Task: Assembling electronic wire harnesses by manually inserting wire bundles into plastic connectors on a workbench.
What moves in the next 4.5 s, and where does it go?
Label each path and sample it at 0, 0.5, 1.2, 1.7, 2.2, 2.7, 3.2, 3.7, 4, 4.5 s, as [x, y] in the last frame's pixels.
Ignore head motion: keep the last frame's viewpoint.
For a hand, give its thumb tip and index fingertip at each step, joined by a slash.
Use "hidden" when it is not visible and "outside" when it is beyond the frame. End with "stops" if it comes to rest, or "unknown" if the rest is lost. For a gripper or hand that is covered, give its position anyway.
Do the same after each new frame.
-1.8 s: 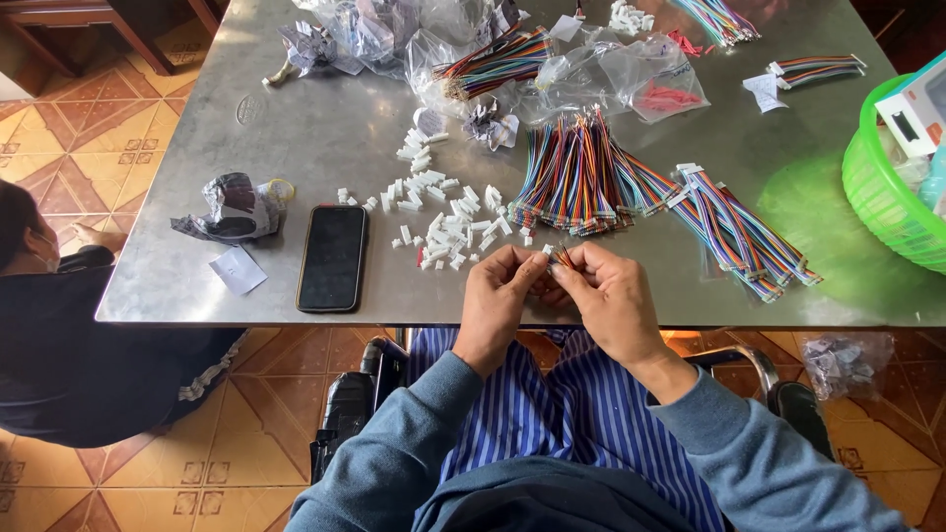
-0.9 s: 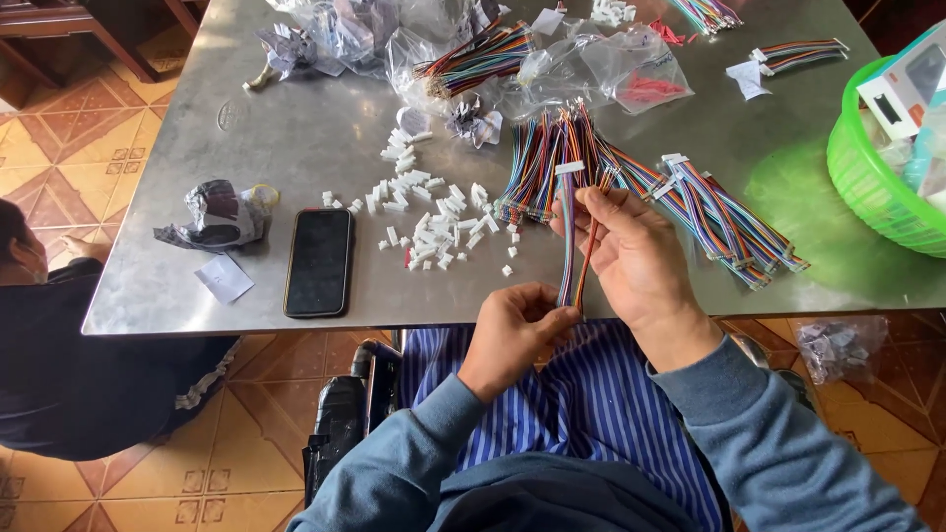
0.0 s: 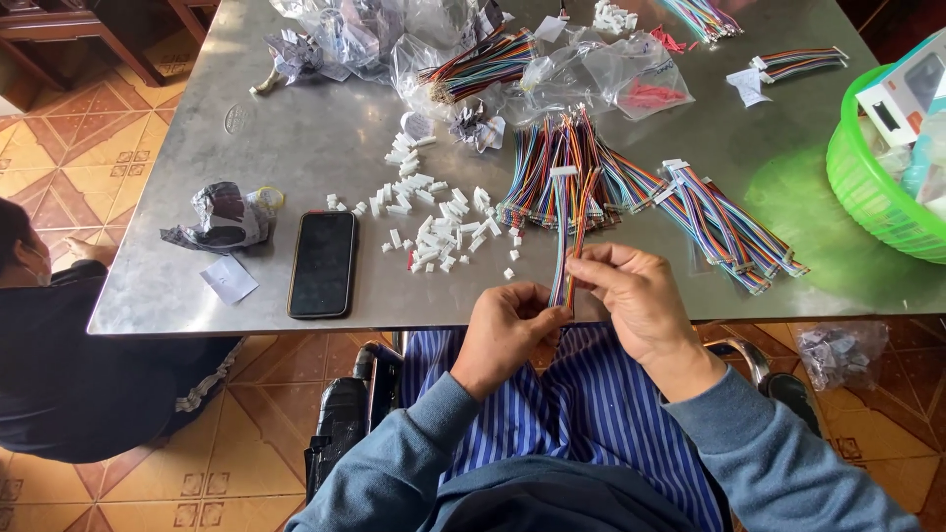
rainbow wire harness with two white connectors: [568, 244] [590, 270] [577, 325] [583, 327] [599, 309] [605, 318] [604, 318] [610, 319] [612, 321] [577, 290]
left hand: [568, 314]/[566, 314] [595, 343]/[581, 339] [557, 287]/[540, 251] [553, 284]/[544, 290] [544, 282]/[544, 270] [534, 270]/[538, 257] [533, 266]/[538, 255] [535, 269]/[542, 258] [542, 271]/[547, 258] [548, 281]/[545, 259]
right hand: [566, 262]/[572, 262] [594, 214]/[599, 222] [549, 293]/[559, 295] [552, 304]/[555, 306] [569, 268]/[568, 267] [561, 275]/[560, 275] [559, 275]/[557, 275] [561, 272]/[560, 271] [570, 276]/[568, 278] [573, 272]/[569, 285]

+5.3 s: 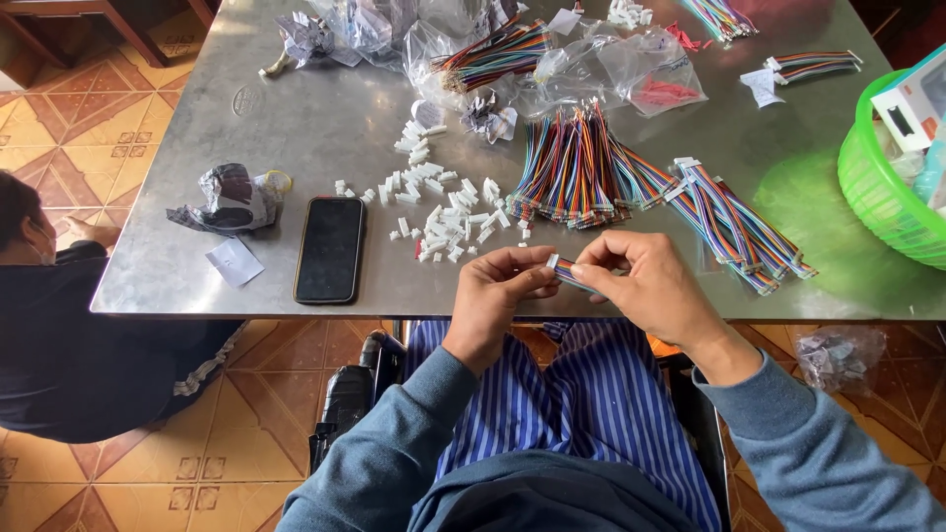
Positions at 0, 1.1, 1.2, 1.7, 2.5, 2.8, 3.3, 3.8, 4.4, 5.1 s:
rainbow wire harness with two white connectors: [573, 276] [563, 275] [561, 274] [557, 277] [556, 271] [557, 265] [584, 308] [590, 315] stops
left hand: [551, 273]/[549, 252] [544, 250]/[554, 255] [545, 251]/[554, 256] [543, 251]/[552, 267] [546, 245]/[560, 265] [540, 251]/[552, 252] [550, 264]/[549, 242] stops
right hand: [570, 272]/[577, 276] [566, 267]/[562, 270] [563, 266]/[560, 272] [558, 268]/[555, 274] [555, 263]/[554, 270] [560, 261]/[561, 267] [563, 270]/[562, 278] [568, 274]/[568, 278] [555, 271]/[560, 273] [557, 268]/[562, 269]

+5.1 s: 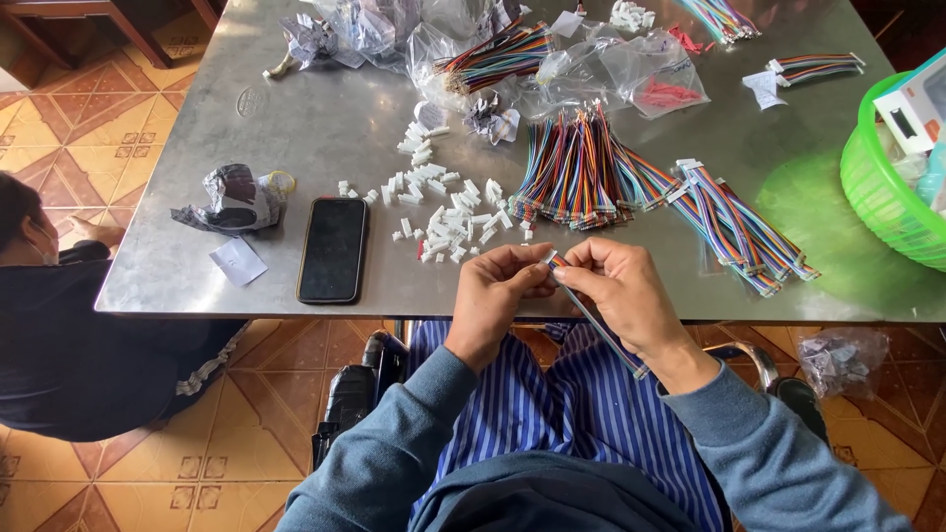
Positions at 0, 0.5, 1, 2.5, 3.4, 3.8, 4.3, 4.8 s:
rainbow wire harness with two white connectors: [594, 316] [598, 320] [589, 320] [594, 322] [589, 312] [572, 292] [566, 287] [587, 319]
left hand: [546, 267]/[548, 248] [542, 266]/[546, 250] [550, 272]/[549, 252] [551, 273]/[551, 258] [553, 270]/[548, 254] [542, 256]/[548, 264] [548, 252]/[558, 271] [540, 253]/[549, 272]
right hand: [559, 269]/[564, 270] [554, 268]/[561, 267] [556, 272]/[557, 277] [563, 282]/[564, 233] [560, 272]/[557, 267] stops

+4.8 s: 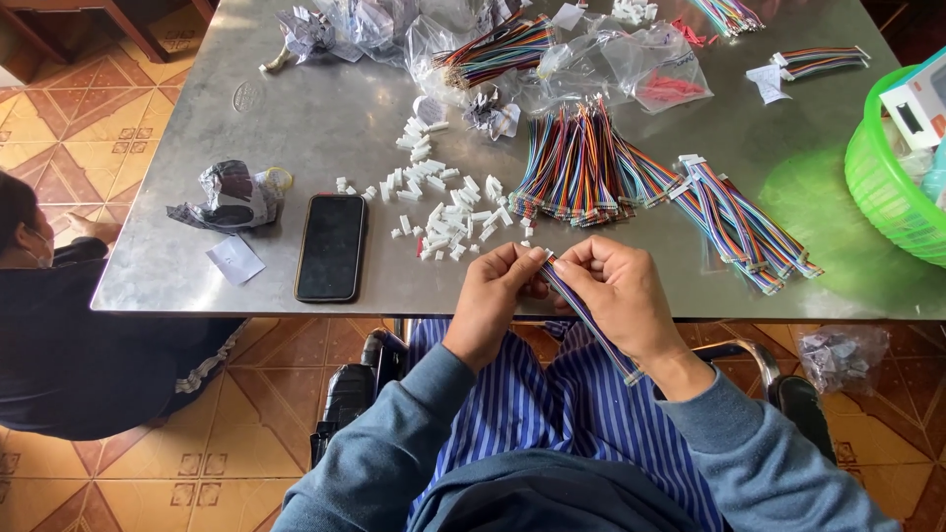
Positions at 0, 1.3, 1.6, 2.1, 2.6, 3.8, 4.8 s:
rainbow wire harness with two white connectors: [588, 318] [602, 321] [603, 326] [604, 326] [602, 326] hidden [745, 207]
rainbow wire bundle with one white connector: hidden hidden hidden hidden hidden [619, 88] [677, 11]
left hand: [541, 251]/[551, 269] [542, 253]/[552, 269] [543, 250]/[552, 274] [550, 248]/[552, 275] [543, 248]/[547, 270] [547, 252]/[553, 250] [552, 255]/[557, 254]
right hand: [555, 263]/[555, 271] [563, 274]/[565, 280] [563, 270]/[564, 279] [562, 277]/[568, 293] [561, 281]/[568, 293] [655, 70]/[641, 71] [722, 20]/[720, 32]

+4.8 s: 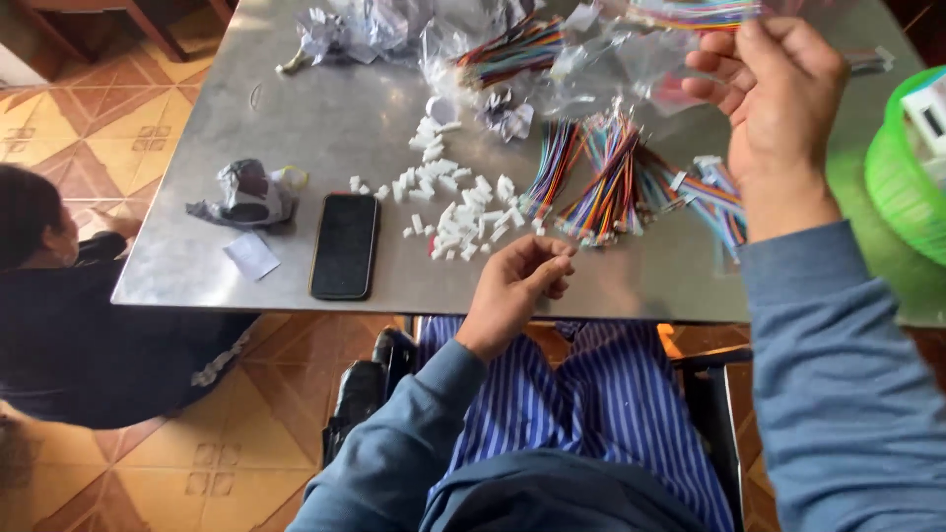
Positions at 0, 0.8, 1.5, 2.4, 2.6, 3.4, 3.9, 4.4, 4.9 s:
rainbow wire bundle with one white connector: [695, 13] [565, 209] [580, 207] [597, 210] [609, 217] [631, 282] [599, 334] [612, 348] [614, 324]
left hand: [564, 258]/[569, 257] [567, 269]/[564, 251] [574, 278]/[560, 236] [577, 278]/[557, 232] [577, 284]/[562, 234] [609, 344]/[604, 286] [581, 278]/[571, 272] [578, 277]/[571, 284] [573, 265]/[568, 278]
right hand: [742, 23]/[740, 34] [580, 264]/[587, 254] [580, 242]/[582, 260] [562, 272]/[565, 271] [563, 274]/[570, 271] [620, 226]/[626, 229] [564, 287]/[571, 287] [560, 304]/[567, 306] [570, 287]/[572, 298]

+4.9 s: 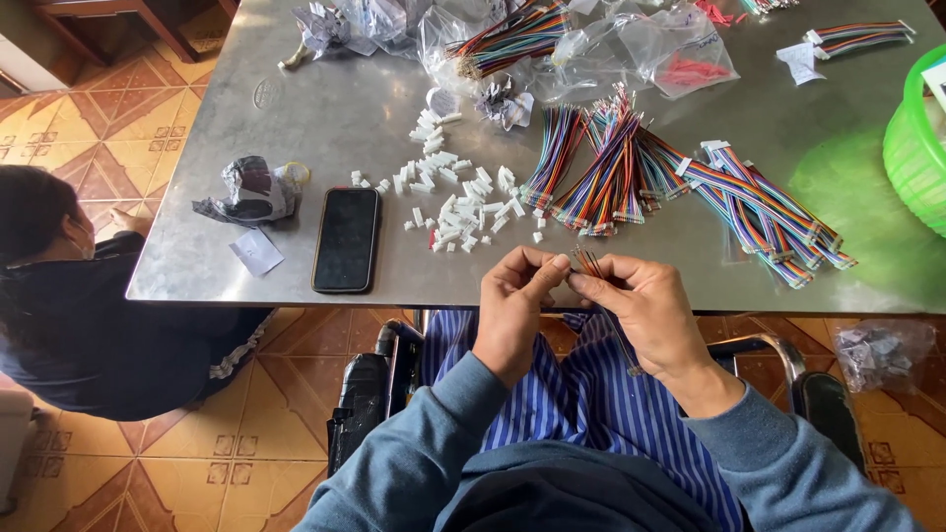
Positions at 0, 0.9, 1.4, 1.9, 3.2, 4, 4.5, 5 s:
rainbow wire bundle with one white connector: [610, 315] [613, 246] [592, 243] [588, 238] [586, 243] stops
left hand: [568, 255]/[565, 269] [523, 236]/[506, 235] [551, 240]/[556, 224] [546, 241]/[558, 238] [557, 241]/[563, 252] [547, 238]/[556, 216] stops
right hand: [566, 278]/[568, 289] [596, 254]/[600, 265] [581, 253]/[584, 264] [576, 247]/[575, 254] [579, 252]/[574, 263] [570, 249]/[568, 252] [574, 249]/[570, 248] [573, 254]/[571, 259]

